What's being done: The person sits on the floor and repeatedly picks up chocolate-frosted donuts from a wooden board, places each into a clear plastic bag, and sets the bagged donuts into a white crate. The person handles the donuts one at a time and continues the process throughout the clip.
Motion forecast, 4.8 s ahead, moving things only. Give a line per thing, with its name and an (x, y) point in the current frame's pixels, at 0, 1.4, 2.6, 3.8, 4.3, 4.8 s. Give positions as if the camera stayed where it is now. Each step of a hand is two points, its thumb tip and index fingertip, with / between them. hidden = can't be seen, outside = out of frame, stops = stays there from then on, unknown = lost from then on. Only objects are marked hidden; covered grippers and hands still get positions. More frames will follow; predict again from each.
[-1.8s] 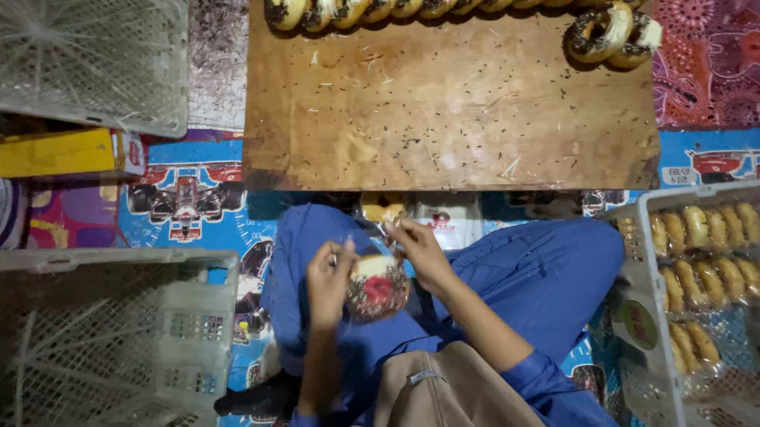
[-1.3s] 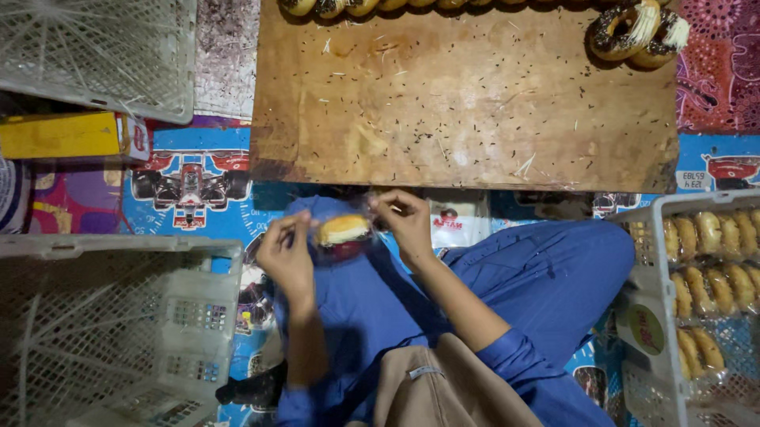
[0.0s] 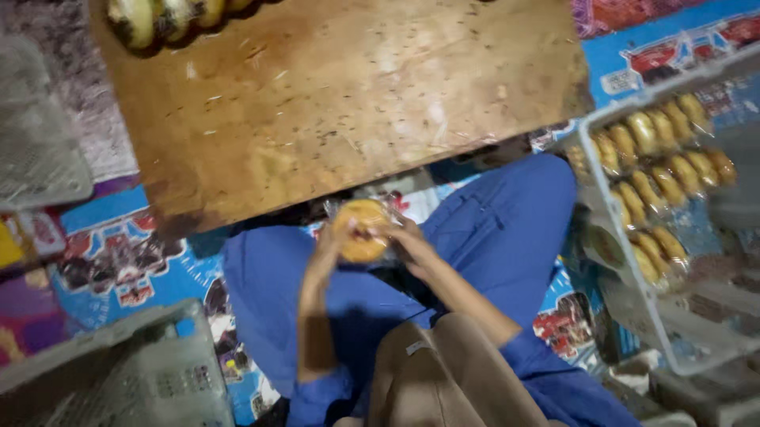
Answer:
bagged chocolate donut: (361, 230) (695, 217) (737, 228) stops
bagged golden donut: (363, 242) (674, 226) (718, 232) stops
chocolate and cheese donut: outside outside outside (439, 109) (377, 208) (409, 298)
clear plastic bag with red logo: hidden (421, 219) (415, 212) (321, 128) (363, 206) (408, 303)
left hand: (355, 222)/(354, 214) (379, 240)/(394, 210) (417, 206)/(416, 200) (266, 151)/(305, 107) (348, 208)/(355, 135) (373, 237)/(371, 217)
right hand: (378, 233)/(381, 210) (646, 220)/(697, 193) (427, 226)/(422, 214) (440, 134)/(478, 41) (382, 231)/(414, 156) (398, 265)/(389, 246)

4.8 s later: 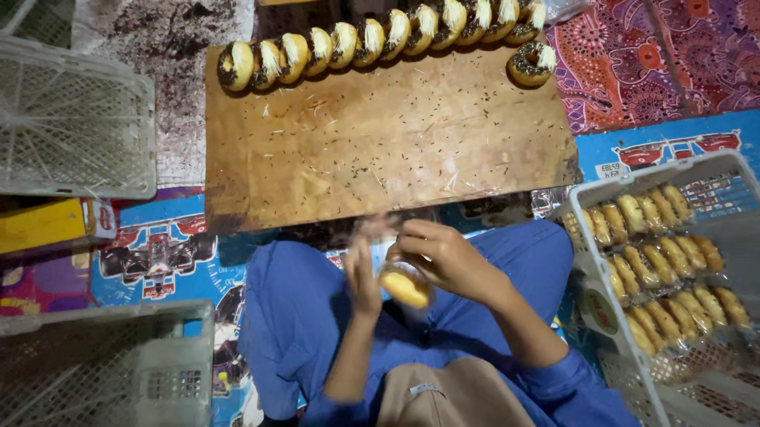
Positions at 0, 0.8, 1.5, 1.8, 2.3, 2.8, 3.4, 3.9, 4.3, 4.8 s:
chocolate and cheese donut: (406, 286) (380, 280) (359, 276) (349, 311) (327, 307) (358, 238) stops
chocolate and cheese donut: (531, 64) (531, 64) (531, 64) (531, 64) (531, 64) (531, 64) (531, 64) (532, 64) (426, 172) (377, 220)
clear plastic bag with red logo: (404, 273) (378, 276) (356, 278) (348, 310) (330, 307) (357, 239) stops
clear plastic bag with red logo: hidden (407, 240) (407, 240) (407, 240) (407, 240) (406, 239) (480, 200) (346, 192) (356, 175) (369, 209)
left hand: (384, 240)/(384, 228) (392, 293)/(394, 291) (321, 279)/(318, 265) (313, 276)/(319, 285) (301, 308)/(286, 312) (343, 237)/(336, 237) (458, 251)/(459, 222) (314, 199)/(328, 195) (317, 187)/(333, 178) (360, 217)/(366, 181)
right hand: (401, 262)/(395, 243) (414, 289)/(408, 275) (363, 273)/(359, 253) (362, 262)/(359, 269) (364, 301)/(366, 310) (401, 229)/(402, 214) (464, 236)/(469, 200) (503, 113)/(537, 58) (427, 199)/(447, 131) (385, 242)/(415, 179)

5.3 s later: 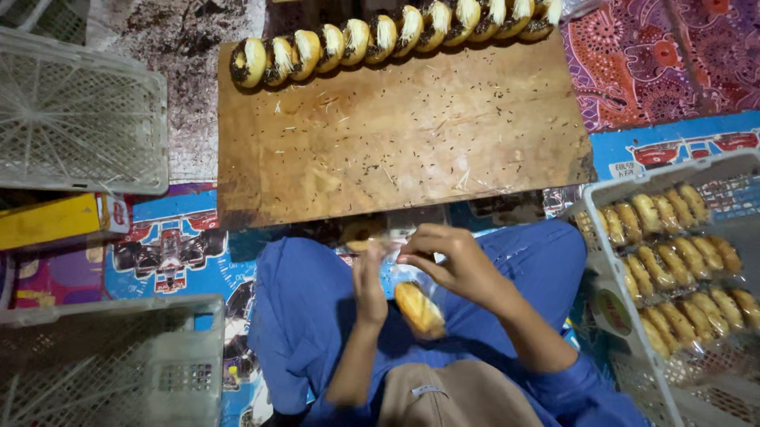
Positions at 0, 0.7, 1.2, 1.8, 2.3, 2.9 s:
chocolate and cheese donut: (418, 308) (352, 283) (356, 288) (320, 258) (357, 246) (356, 231)
clear plastic bag with red logo: (413, 291) (348, 277) (350, 288) (320, 258) (357, 246) (356, 232)
left hand: (382, 248)/(382, 229) (335, 266)/(343, 253) (318, 293)/(318, 273) (297, 266)/(294, 272) (337, 250)/(331, 253) (430, 242)/(428, 232)
right hand: (408, 262)/(404, 252) (472, 227)/(469, 203) (362, 280)/(356, 249) (356, 247)/(355, 253) (409, 238)/(423, 235) (442, 264)/(436, 254)

